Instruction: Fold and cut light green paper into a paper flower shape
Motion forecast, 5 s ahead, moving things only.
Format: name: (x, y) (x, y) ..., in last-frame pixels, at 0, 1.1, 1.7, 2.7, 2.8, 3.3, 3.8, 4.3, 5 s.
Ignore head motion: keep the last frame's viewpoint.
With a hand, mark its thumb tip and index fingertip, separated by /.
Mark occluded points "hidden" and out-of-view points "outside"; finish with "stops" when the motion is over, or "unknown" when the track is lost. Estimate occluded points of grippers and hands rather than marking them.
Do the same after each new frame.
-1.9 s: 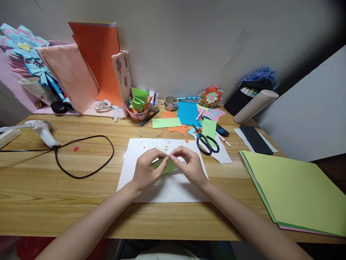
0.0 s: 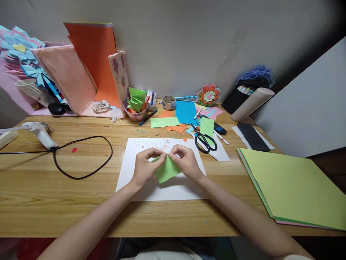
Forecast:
light green creased origami paper: (168, 169) (156, 154) (162, 149) (161, 145) (163, 145) (170, 158) (168, 155) (163, 154) (165, 143)
left hand: (166, 155)/(166, 156) (151, 142)/(145, 138) (167, 159)/(160, 139) (154, 142)/(158, 143) (155, 144)/(160, 144) (161, 155)/(164, 156) (162, 158)/(164, 145) (156, 146)/(160, 145) (155, 142)/(157, 139)
right hand: (168, 154)/(172, 158) (166, 157)/(163, 157) (170, 150)/(167, 149) (180, 146)/(177, 147) (182, 144)/(179, 145) (188, 136)/(188, 138) (179, 144)/(173, 144) (176, 150)/(171, 145) (175, 148)/(173, 139)

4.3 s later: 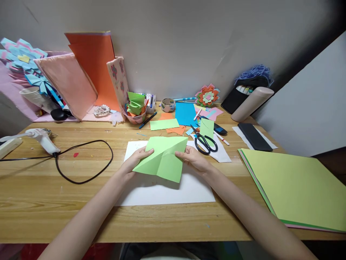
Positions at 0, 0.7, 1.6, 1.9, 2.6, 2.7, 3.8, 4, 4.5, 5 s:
light green creased origami paper: (163, 157) (165, 146) (168, 156) (168, 156) (167, 152) (167, 152) (169, 160) (172, 152) (161, 149) (155, 148)
left hand: (156, 149)/(160, 148) (154, 145)/(157, 142) (167, 162)/(167, 146) (167, 161)/(167, 149) (160, 157)/(167, 148) (161, 157)/(167, 150) (165, 163)/(172, 146) (167, 166)/(170, 147) (155, 146)/(159, 145) (158, 149)/(158, 146)
right hand: (176, 153)/(170, 147) (174, 151)/(173, 141) (170, 156)/(166, 148) (169, 156)/(164, 149) (171, 159)/(170, 151) (172, 159)/(170, 150) (183, 146)/(181, 147) (185, 143)/(184, 143) (180, 149)/(180, 150) (172, 152)/(170, 153)

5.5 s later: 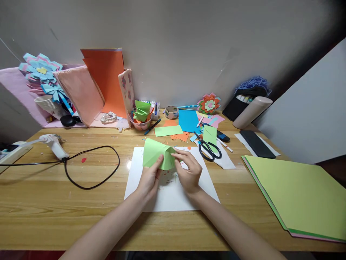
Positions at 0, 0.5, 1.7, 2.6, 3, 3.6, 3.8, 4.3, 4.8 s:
light green creased origami paper: (158, 154) (158, 151) (174, 141) (169, 167) (167, 163) (168, 164) (169, 166) (169, 171) (171, 163)
left hand: (164, 155)/(162, 151) (161, 153)/(166, 154) (178, 175)/(177, 197) (170, 164)/(174, 148) (170, 169)/(168, 144) (168, 166)/(170, 148) (169, 168)/(173, 151) (169, 168)/(173, 153) (164, 155)/(167, 147)
right hand: (177, 159)/(171, 155) (164, 168)/(169, 151) (181, 154)/(184, 149) (171, 165)/(165, 159) (173, 175)/(169, 151) (173, 171)/(166, 159) (174, 176)/(163, 161) (177, 173)/(162, 161) (179, 163)/(173, 155)

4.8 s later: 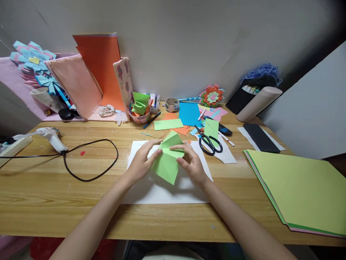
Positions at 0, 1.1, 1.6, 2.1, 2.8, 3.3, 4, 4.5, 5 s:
light green creased origami paper: (168, 157) (161, 147) (162, 149) (160, 149) (160, 151) (159, 154) (159, 150) (161, 151) (162, 153)
left hand: (161, 149)/(164, 141) (158, 146)/(160, 143) (158, 147)/(161, 144) (157, 146)/(159, 142) (156, 146)/(159, 144) (157, 146)/(160, 145) (156, 145)/(161, 143) (154, 144)/(160, 140) (157, 145)/(164, 144)
right hand: (177, 157)/(171, 149) (166, 167)/(168, 149) (169, 162)/(167, 149) (165, 161)/(164, 148) (168, 157)/(170, 159) (169, 157)/(171, 146) (175, 154)/(177, 152) (179, 153)/(178, 152) (173, 157)/(174, 148)

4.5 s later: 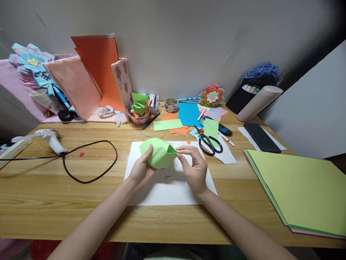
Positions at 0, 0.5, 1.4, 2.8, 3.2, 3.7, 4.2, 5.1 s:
light green creased origami paper: (159, 152) (161, 154) (159, 153) (164, 165) (163, 145) (173, 151) (171, 157) (172, 155)
left hand: (153, 145)/(159, 141) (156, 146)/(163, 145) (157, 147)/(162, 145) (159, 155)/(165, 157) (156, 147)/(161, 143) (166, 159)/(168, 148) (164, 156)/(168, 144) (164, 159)/(170, 143)
right hand: (178, 155)/(177, 153) (172, 158)/(173, 149) (172, 160)/(174, 160) (183, 155)/(184, 152) (176, 149)/(178, 139) (180, 146)/(179, 140) (170, 159)/(166, 148) (172, 161)/(168, 145)

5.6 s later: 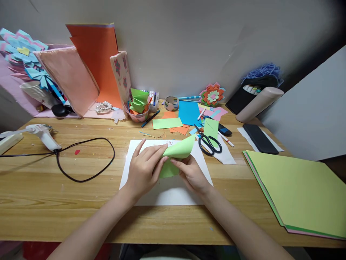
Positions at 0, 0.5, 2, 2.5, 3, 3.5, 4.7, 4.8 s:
light green creased origami paper: (173, 155) (173, 155) (170, 158) (171, 153) (167, 143) (163, 148) (158, 148) (159, 148)
left hand: (164, 159)/(171, 146) (163, 158)/(169, 147) (163, 158)/(164, 154) (165, 158)/(165, 151) (164, 157)/(148, 136) (158, 146)/(168, 148) (165, 152)/(168, 151) (165, 152)/(169, 150)
right hand: (172, 159)/(169, 150) (177, 154)/(171, 148) (176, 158)/(174, 156) (172, 157)/(169, 155) (187, 148)/(188, 154) (182, 151)/(183, 157) (167, 162)/(166, 161) (169, 162)/(167, 161)

